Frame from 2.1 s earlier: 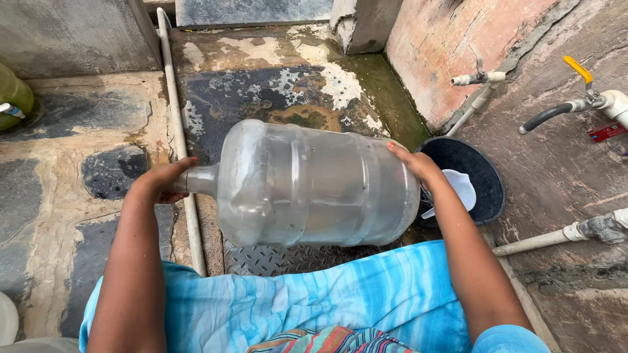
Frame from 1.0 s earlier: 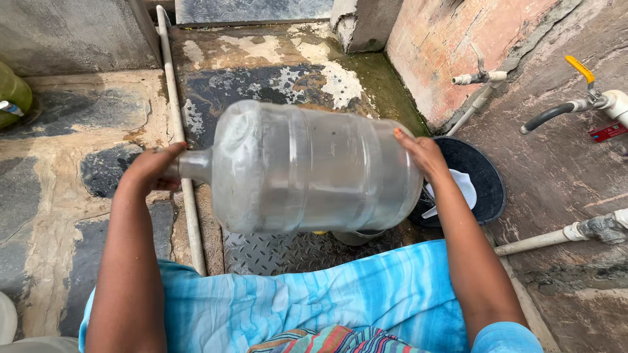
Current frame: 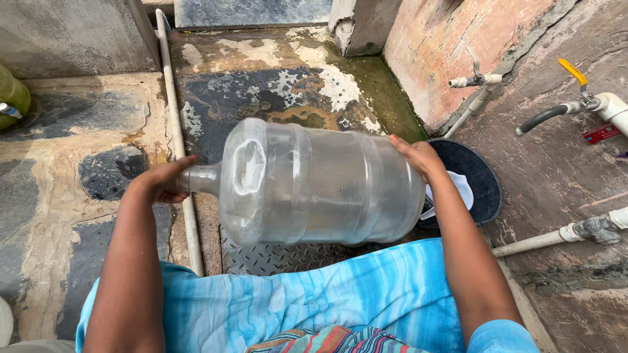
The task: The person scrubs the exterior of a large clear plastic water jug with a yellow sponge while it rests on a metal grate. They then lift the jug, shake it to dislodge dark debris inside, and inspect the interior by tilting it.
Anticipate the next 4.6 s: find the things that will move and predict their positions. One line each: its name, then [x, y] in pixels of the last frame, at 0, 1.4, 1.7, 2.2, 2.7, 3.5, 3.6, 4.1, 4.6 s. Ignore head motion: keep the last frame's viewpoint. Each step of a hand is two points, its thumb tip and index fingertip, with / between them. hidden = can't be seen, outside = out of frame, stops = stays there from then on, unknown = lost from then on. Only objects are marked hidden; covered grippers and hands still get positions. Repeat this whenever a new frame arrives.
large clear plastic water jug: [314, 183] [345, 108] [307, 99] [309, 121] [315, 97] [321, 104] [321, 105] [317, 177] [341, 102]
left hand: [196, 155]/[192, 177] [88, 106]/[103, 118] [116, 115]/[133, 128] [141, 120]/[139, 120] [115, 108]/[137, 119] [93, 111]/[104, 126] [94, 116]/[114, 131] [189, 143]/[182, 165] [85, 118]/[113, 124]
right hand: [391, 140]/[400, 158] [476, 127]/[450, 107] [469, 125]/[439, 107] [437, 135]/[435, 118] [482, 128]/[459, 104] [466, 129]/[446, 104] [459, 131]/[440, 111] [404, 138]/[409, 156] [462, 128]/[445, 107]

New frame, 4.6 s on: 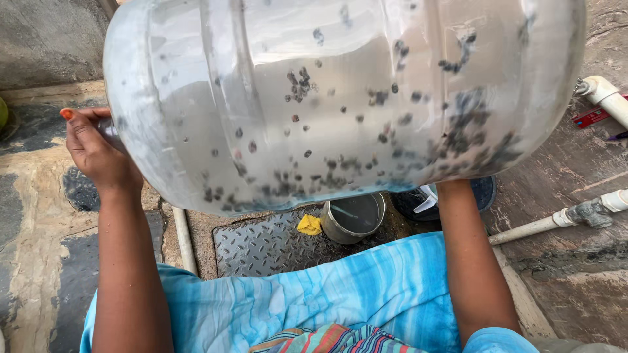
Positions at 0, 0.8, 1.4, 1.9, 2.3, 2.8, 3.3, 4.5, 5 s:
large clear plastic water jug: [339, 96] [312, 80] [311, 162] [319, 88] [313, 113] [323, 78] [318, 105] [311, 177] [346, 84]
left hand: [75, 118]/[105, 124] [95, 115]/[85, 109] [178, 140]/[182, 162] [101, 114]/[96, 116] [150, 118]/[165, 138] [142, 121]/[134, 109] [153, 118]/[164, 131] [190, 149]/[181, 171] [129, 110]/[140, 110]
right hand: [461, 119]/[443, 99] [507, 117]/[473, 89] [399, 127]/[398, 143] [491, 112]/[467, 83] [462, 112]/[439, 96] [489, 123]/[476, 93] [475, 119]/[449, 105] [392, 137]/[392, 154] [517, 141]/[496, 96]

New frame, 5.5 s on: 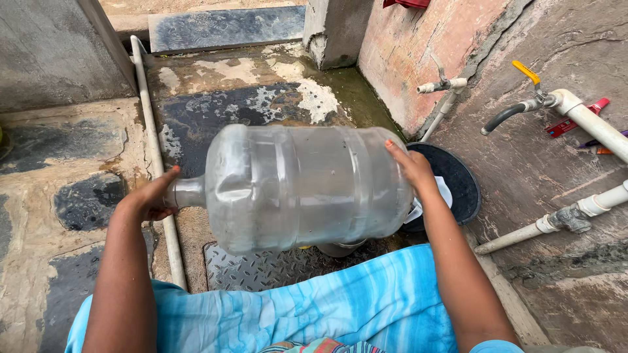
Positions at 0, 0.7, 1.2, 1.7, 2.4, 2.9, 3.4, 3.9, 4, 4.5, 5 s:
large clear plastic water jug: [304, 187] [317, 112] [288, 174] [301, 172] [321, 69] [296, 173] [311, 93] [294, 175] [291, 190] [285, 115] [226, 144]
left hand: [176, 167]/[177, 199] [66, 135]/[108, 118] [166, 126]/[116, 87] [78, 141]/[159, 167] [76, 112]/[110, 102] [155, 153]/[163, 181] [93, 124]/[92, 121] [156, 150]/[159, 179] [164, 158]/[162, 184] [88, 129]/[58, 116] [44, 119]/[27, 104]
right hand: [391, 144]/[393, 161] [449, 137]/[423, 116] [388, 155]/[375, 162] [407, 139]/[403, 153] [505, 97]/[482, 59] [384, 138]/[379, 152] [472, 118]/[453, 88] [387, 136]/[383, 145] [373, 149]/[381, 165] [434, 124]/[412, 97] [371, 141]/[344, 159]

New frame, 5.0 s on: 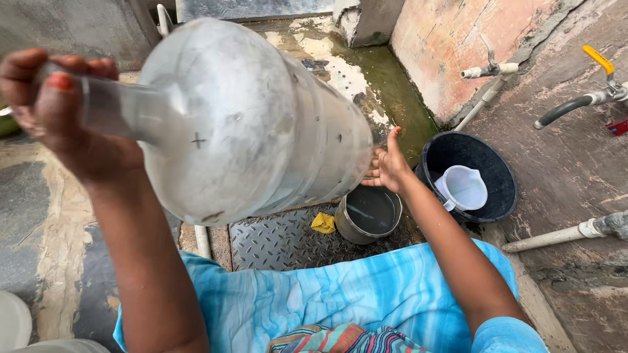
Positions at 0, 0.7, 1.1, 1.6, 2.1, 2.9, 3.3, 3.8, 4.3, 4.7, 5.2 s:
large clear plastic water jug: [250, 123] [257, 146] [307, 48] [265, 159] [289, 87] [308, 68] [293, 101] [305, 71] [293, 122] [271, 82] [286, 74]
left hand: [71, 88]/[53, 71] [176, 98]/[133, 54] [91, 139]/[51, 66] [179, 116]/[161, 129] [163, 141]/[99, 67] [148, 137]/[100, 55] [194, 103]/[170, 90] [84, 156]/[90, 63] [199, 116]/[177, 110] [122, 115]/[123, 100] [181, 128]/[151, 88]
right hand: [399, 126]/[368, 144] [246, 117]/[263, 79] [476, 58]/[472, 35] [392, 155]/[385, 175] [490, 90]/[459, 87] [509, 90]/[480, 89] [447, 104]/[427, 120] [520, 86]/[505, 87] [440, 119]/[420, 139] [467, 98]/[450, 100] [470, 95]/[450, 94]

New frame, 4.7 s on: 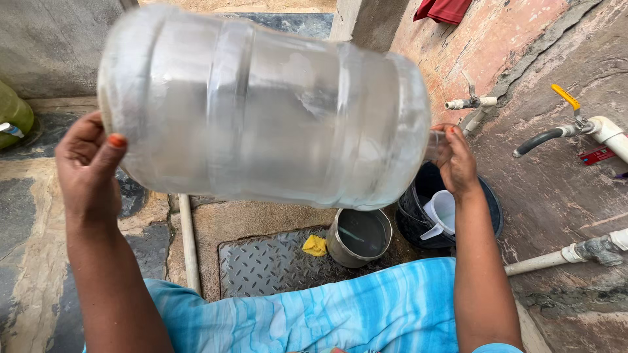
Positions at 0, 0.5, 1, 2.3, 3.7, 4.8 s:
large clear plastic water jug: [267, 110] [281, 103] [282, 111] [265, 100] [278, 206] [278, 178]
left hand: [123, 138]/[126, 123] [177, 152]/[153, 113] [136, 153]/[149, 134] [156, 196]/[82, 117] [205, 163]/[174, 177] [196, 147]/[167, 152]
right hand: [452, 131]/[437, 132] [455, 128]/[438, 125] [461, 138]/[445, 137] [472, 119]/[443, 112] [400, 176]/[397, 201] [407, 160]/[395, 177]

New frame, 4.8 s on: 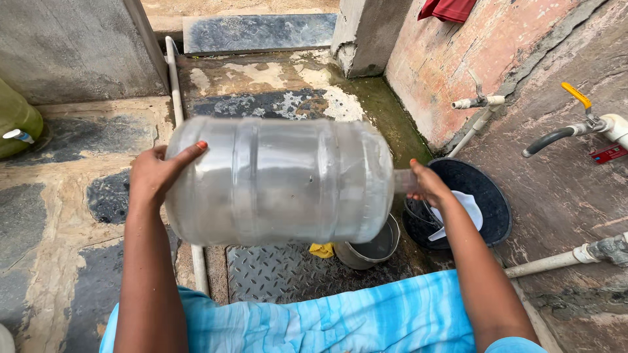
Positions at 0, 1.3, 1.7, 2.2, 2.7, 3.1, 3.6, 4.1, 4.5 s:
large clear plastic water jug: [283, 181] [313, 108] [292, 197] [296, 98] [286, 199] [289, 97] [290, 191] [291, 106] [288, 134]
left hand: [201, 153]/[172, 158] [171, 170]/[145, 117] [219, 157]/[190, 172] [172, 176]/[121, 116] [211, 157]/[182, 171] [138, 175]/[114, 115] [215, 162]/[186, 171] [160, 187]/[99, 130] [201, 147]/[177, 142]
right hand: [412, 161]/[400, 178] [512, 125]/[478, 115] [417, 170]/[409, 193] [494, 120]/[474, 106] [409, 174]/[401, 198] [488, 116]/[468, 105] [411, 165]/[402, 184] [487, 121]/[467, 113] [430, 148]/[414, 157]

